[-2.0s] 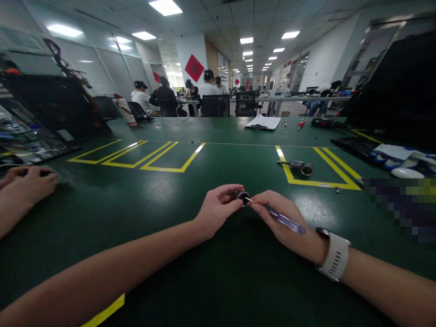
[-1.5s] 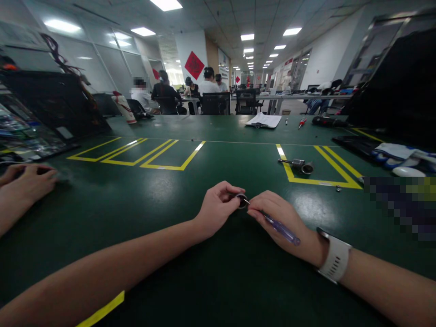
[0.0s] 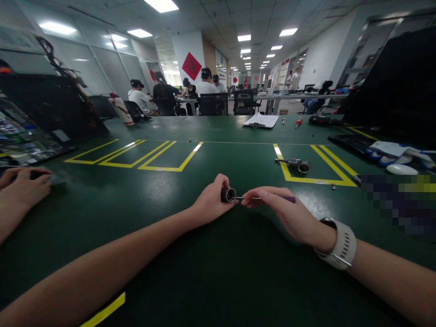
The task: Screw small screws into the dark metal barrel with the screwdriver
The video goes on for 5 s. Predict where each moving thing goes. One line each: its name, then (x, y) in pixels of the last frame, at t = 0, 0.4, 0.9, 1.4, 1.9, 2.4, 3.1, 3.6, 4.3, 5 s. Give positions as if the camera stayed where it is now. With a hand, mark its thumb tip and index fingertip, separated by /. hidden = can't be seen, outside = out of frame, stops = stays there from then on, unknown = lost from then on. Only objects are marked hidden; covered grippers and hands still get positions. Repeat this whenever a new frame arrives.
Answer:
dark metal barrel: (229, 194) (228, 201) (230, 208) (230, 208) (231, 207) (230, 206) (231, 206) (231, 207) (231, 206) (229, 201)
purple-handled screwdriver: (267, 199) (264, 215) (263, 205) (265, 208) (264, 216) (266, 209) (265, 207) (265, 207) (267, 207) (268, 204)
left hand: (236, 203)/(231, 189) (236, 204)/(232, 204) (237, 208)/(233, 211) (232, 207)/(232, 210) (232, 206)/(233, 208) (232, 206)/(233, 208) (233, 207)/(234, 208) (233, 207)/(233, 208) (234, 206)/(233, 208) (235, 204)/(235, 199)
right hand: (257, 193)/(244, 199) (251, 215)/(244, 213) (257, 199)/(254, 206) (254, 207)/(249, 214) (252, 212)/(247, 220) (256, 203)/(250, 211) (255, 202)/(250, 209) (256, 202)/(251, 209) (260, 198)/(260, 211) (262, 198)/(257, 203)

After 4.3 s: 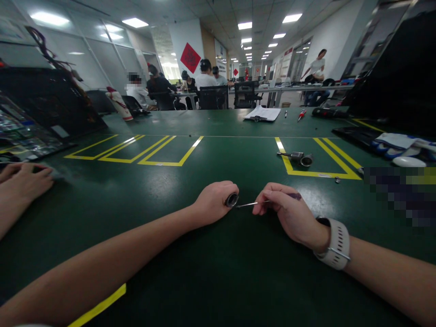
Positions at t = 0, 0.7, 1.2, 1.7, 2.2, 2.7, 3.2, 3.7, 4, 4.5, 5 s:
purple-handled screwdriver: (268, 201) (269, 197) (262, 214) (268, 199) (267, 197) (266, 198) (264, 201) (266, 197) stops
left hand: (235, 200)/(233, 201) (236, 198)/(236, 193) (237, 201)/(235, 200) (233, 200)/(235, 200) (231, 201)/(234, 201) (230, 201)/(234, 200) (231, 200)/(234, 200) (233, 198)/(234, 199) (236, 196)/(233, 192) (235, 197)/(234, 191) (238, 201)/(235, 200)
right hand: (261, 192)/(261, 205) (263, 192)/(258, 197) (251, 215)/(243, 215) (257, 196)/(251, 203) (258, 190)/(255, 198) (257, 193)/(252, 203) (253, 197)/(248, 204) (258, 192)/(256, 202) (265, 186)/(263, 197) (257, 196)/(248, 197) (258, 193)/(251, 202)

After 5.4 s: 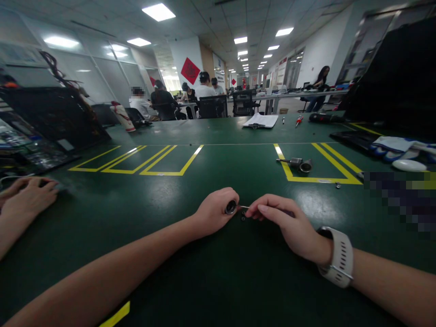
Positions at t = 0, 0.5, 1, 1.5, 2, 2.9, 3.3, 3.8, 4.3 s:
dark metal barrel: (230, 207) (232, 210) (231, 206) (230, 204) (231, 213) (214, 187) (219, 186) (224, 186) (231, 193)
purple-handled screwdriver: (268, 211) (268, 207) (265, 206) (271, 206) (271, 205) (243, 256) (245, 240) (278, 218) (266, 223)
left hand: (238, 208)/(235, 209) (237, 208)/(236, 211) (238, 206)/(234, 208) (237, 206)/(234, 205) (240, 217)/(241, 214) (227, 191)/(221, 186) (222, 193)/(222, 178) (229, 193)/(226, 179) (236, 201)/(235, 185)
right hand: (258, 206)/(249, 214) (261, 200)/(255, 210) (264, 198)/(261, 209) (262, 194)/(263, 209) (263, 194)/(264, 209) (242, 272)/(224, 267) (242, 255)/(230, 243) (256, 207)/(265, 232) (248, 213)/(258, 237)

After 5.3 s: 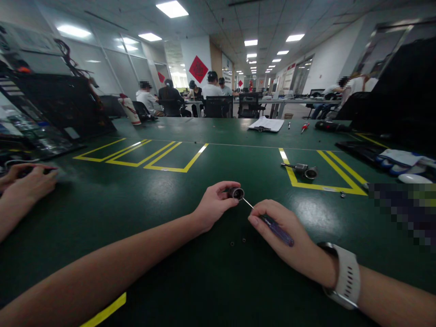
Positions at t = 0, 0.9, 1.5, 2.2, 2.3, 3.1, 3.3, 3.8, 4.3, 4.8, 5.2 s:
purple-handled screwdriver: (268, 222) (263, 224) (278, 219) (278, 230) (272, 246) (266, 215) (262, 214) (261, 215) (262, 215) (269, 215) (267, 216)
small ring-shaped screw: (243, 241) (243, 241) (243, 241) (244, 240) (239, 229) (234, 205) (233, 206) hidden hidden hidden hidden
left hand: (240, 203)/(241, 186) (241, 199)/(241, 190) (240, 199)/(240, 190) (239, 201)/(236, 188) (240, 201)/(237, 188) (237, 197)/(237, 186) (235, 194)/(234, 185) (235, 197)/(233, 188) (236, 196)/(234, 187) (239, 198)/(239, 188) (240, 199)/(241, 189)
right hand: (254, 221)/(251, 226) (251, 223)/(246, 226) (257, 210)/(259, 229) (252, 216)/(265, 247) (248, 234)/(259, 255) (257, 208)/(248, 218) (254, 211)/(247, 219) (251, 213)/(242, 220) (254, 212)/(244, 217) (258, 211)/(252, 212) (258, 213)/(250, 214)

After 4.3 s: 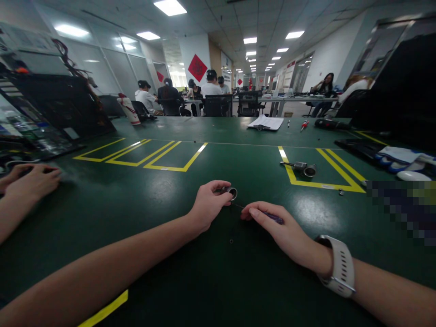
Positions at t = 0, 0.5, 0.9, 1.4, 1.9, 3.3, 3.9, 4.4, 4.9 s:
dark metal barrel: (231, 193) (234, 193) (235, 197) (234, 197) (233, 197) (232, 184) (242, 193) (247, 198) (241, 192)
purple-handled screwdriver: (260, 213) (267, 213) (265, 213) (263, 215) (261, 215) (264, 226) (274, 209) stops
small ring-shaped screw: (231, 241) (231, 241) (231, 241) (231, 241) (231, 241) (232, 239) (244, 211) stops
left hand: (234, 194)/(233, 185) (237, 196)/(237, 186) (239, 197)/(239, 187) (237, 196)/(239, 188) (237, 196)/(238, 187) (236, 191)/(228, 179) (245, 201)/(238, 184) (249, 208)/(243, 188) (243, 200)/(238, 184)
right hand: (251, 209)/(242, 215) (255, 208)/(250, 209) (255, 210)/(248, 211) (255, 214)/(248, 214) (253, 216)/(246, 215) (253, 210)/(256, 231) (266, 196)/(264, 210) stops

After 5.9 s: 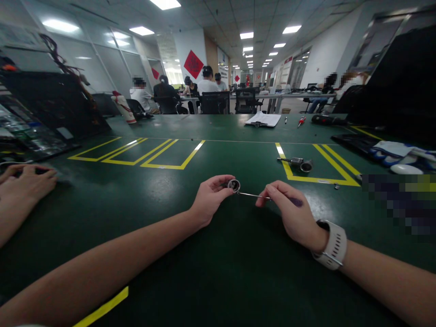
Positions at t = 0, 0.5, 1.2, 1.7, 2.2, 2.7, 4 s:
dark metal barrel: (233, 186) (237, 189) (234, 193) (225, 181) (221, 188) (227, 198) (224, 196)
purple-handled screwdriver: (271, 198) (264, 207) (261, 213) (261, 207) (258, 205) (255, 216) (257, 207)
left hand: (236, 191)/(235, 178) (238, 193)/(239, 181) (233, 192)/(239, 185) (226, 193)/(230, 171) (232, 192)/(226, 185) (235, 199)/(230, 201) (237, 197)/(226, 200)
right hand: (267, 187)/(261, 200) (253, 206)/(248, 207) (251, 213)/(245, 213) (252, 209)/(247, 208) (250, 211)/(246, 206) (247, 221)/(239, 219) (249, 212)/(240, 210)

